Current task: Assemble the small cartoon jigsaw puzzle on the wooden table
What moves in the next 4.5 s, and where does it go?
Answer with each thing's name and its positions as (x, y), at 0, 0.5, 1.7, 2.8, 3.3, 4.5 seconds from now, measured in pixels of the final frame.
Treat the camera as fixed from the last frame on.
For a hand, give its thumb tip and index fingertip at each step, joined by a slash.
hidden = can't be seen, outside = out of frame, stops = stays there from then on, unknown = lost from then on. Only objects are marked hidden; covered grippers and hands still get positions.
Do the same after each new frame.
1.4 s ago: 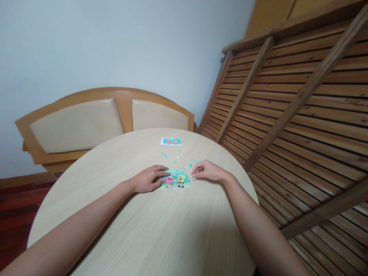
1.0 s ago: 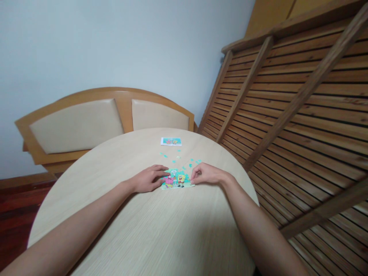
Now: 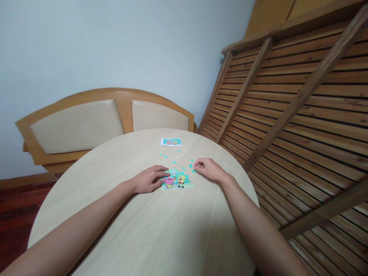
right hand: (195, 169)/(193, 169) (195, 168)/(193, 168) (195, 172)/(194, 172) (196, 173)/(194, 171) (196, 174)/(194, 172) (197, 178)/(193, 176)

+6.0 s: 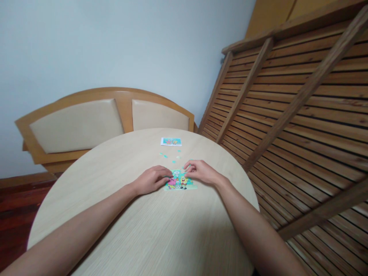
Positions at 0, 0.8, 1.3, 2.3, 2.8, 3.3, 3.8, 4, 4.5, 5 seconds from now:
turquoise puzzle piece: (183, 176) (164, 182) (164, 185) (165, 185) (164, 184) (164, 184) (164, 184) (164, 184) (164, 185) (161, 189)
small teal puzzle piece: hidden (164, 169) (164, 169) (164, 169) (163, 170) hidden hidden hidden (156, 175) (165, 176)
left hand: (170, 179)/(174, 178) (161, 181)/(160, 184) (160, 181)/(158, 186) (165, 181)/(160, 183) (162, 171)/(162, 169) (160, 172)/(163, 172) (157, 173)/(161, 173) (157, 175)/(157, 173) (158, 171)/(160, 170) (167, 171)/(165, 172)
right hand: (184, 177)/(184, 171) (167, 187)/(168, 180) (169, 192)/(164, 185) (170, 192)/(167, 185) (170, 192)/(165, 186) (171, 192)/(166, 186) (175, 184)/(172, 179) (180, 180)/(179, 174) (180, 185)/(176, 174) (174, 181)/(171, 172)

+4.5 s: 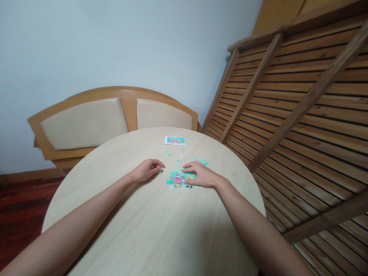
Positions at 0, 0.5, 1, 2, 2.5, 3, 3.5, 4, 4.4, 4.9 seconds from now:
small teal puzzle piece: (161, 172) (170, 174) (181, 170) (185, 171) (188, 166) stops
aqua puzzle piece: hidden hidden hidden hidden hidden (208, 161) (202, 163) (200, 163) (202, 163) (196, 163)
left hand: (163, 169)/(164, 168) (172, 169)/(170, 170) (178, 179)/(179, 173) (179, 189)/(185, 182) (179, 188)/(185, 182) (179, 189)/(185, 182) (179, 189)/(185, 181) (176, 188)/(182, 180) (171, 189)/(179, 178) (172, 192)/(179, 183)
right hand: (184, 183)/(180, 173) (179, 179)/(176, 170) (184, 168)/(182, 168) (186, 172)/(184, 172) (192, 166)/(190, 166) (210, 161)/(206, 159) (201, 164)/(199, 162) (200, 165)/(197, 162) (199, 165)/(200, 163) (196, 165)/(195, 162)

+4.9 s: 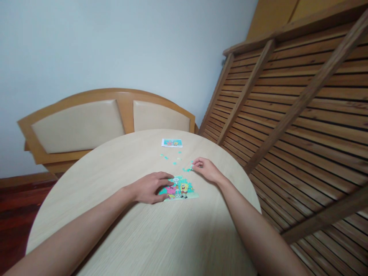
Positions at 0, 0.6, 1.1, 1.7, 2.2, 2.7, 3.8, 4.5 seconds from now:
aqua puzzle piece: (193, 166) (185, 173) (184, 174) (191, 170) (197, 167) stops
right hand: (192, 168)/(191, 165) (184, 175)/(184, 175) (183, 177)/(183, 177) (198, 164)/(195, 161) (196, 167)/(195, 167) (195, 168)/(195, 167) (202, 170)/(201, 170) (196, 176)/(200, 177)

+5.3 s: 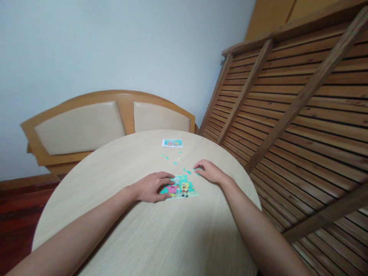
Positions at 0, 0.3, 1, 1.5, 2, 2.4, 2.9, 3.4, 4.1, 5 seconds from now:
turquoise and white puzzle piece: (163, 156) (163, 156) (165, 158) (162, 171) (164, 174) (165, 174) (165, 176) (166, 178) (167, 178) (166, 172)
left hand: (170, 197)/(176, 186) (172, 182)/(175, 175) (165, 166)/(165, 162) (160, 172)/(163, 166) (162, 174)/(168, 169) (163, 175)/(167, 169) (165, 179)/(168, 171) (166, 179)/(168, 176) (164, 180)/(168, 177) (167, 172)/(166, 173)
right hand: (196, 171)/(194, 170) (197, 170)/(195, 170) (197, 170)/(194, 170) (197, 170)/(194, 170) (186, 171)/(184, 168) (186, 171)/(186, 168) (183, 170)/(180, 169) (177, 178)/(173, 178) (177, 180)/(173, 178) (170, 178)/(167, 172)

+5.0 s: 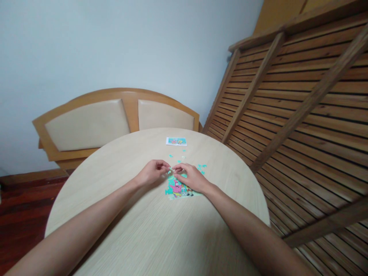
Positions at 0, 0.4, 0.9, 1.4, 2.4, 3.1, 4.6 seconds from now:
partly assembled cartoon jigsaw puzzle: (183, 189) (183, 189) (183, 189) (183, 189) (183, 189) (186, 185) (183, 181)
turquoise and white puzzle piece: (171, 169) (166, 177) (169, 177) (169, 178) (172, 176) hidden hidden
left hand: (171, 170)/(170, 171) (165, 175)/(165, 177) (166, 175)/(166, 177) (167, 178)/(167, 179) (168, 179)/(169, 180) (172, 184)/(176, 180) (172, 192)/(176, 184)
right hand: (175, 176)/(172, 170) (172, 188)/(169, 180) (172, 188)/(169, 180) (172, 187)/(168, 179) (202, 167)/(200, 166) (198, 172)/(196, 171) (195, 181)/(193, 180)

